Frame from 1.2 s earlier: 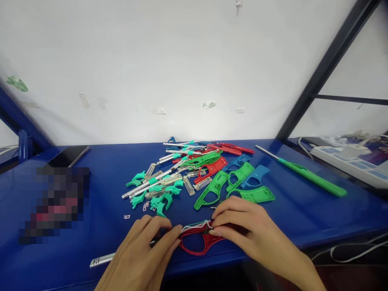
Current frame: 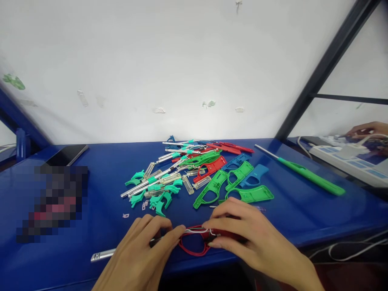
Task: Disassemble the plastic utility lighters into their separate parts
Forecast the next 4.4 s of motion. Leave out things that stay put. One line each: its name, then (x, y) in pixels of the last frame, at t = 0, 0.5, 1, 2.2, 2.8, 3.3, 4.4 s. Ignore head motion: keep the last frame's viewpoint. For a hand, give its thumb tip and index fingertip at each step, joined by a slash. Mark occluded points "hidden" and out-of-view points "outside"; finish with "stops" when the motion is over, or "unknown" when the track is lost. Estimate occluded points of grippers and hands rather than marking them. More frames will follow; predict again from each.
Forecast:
red half-open lighter with metal tube: (188, 233) (188, 233) (188, 232) (193, 229) (199, 226) (199, 226) (198, 231)
teal plastic trigger: (159, 208) (159, 208) (160, 209) (182, 240) (199, 234) (201, 237) (202, 243)
left hand: (160, 238)/(184, 227) (152, 246)/(185, 230) (157, 217)/(163, 206) (187, 235)/(186, 236) (181, 237)/(193, 228) (185, 236)/(196, 235) (174, 240)/(194, 236)
right hand: (210, 244)/(202, 233) (210, 240)/(201, 231) (209, 243)/(218, 238) (209, 240)/(220, 241) (209, 241)/(219, 240) (211, 241)/(218, 240) (214, 247)/(219, 246)

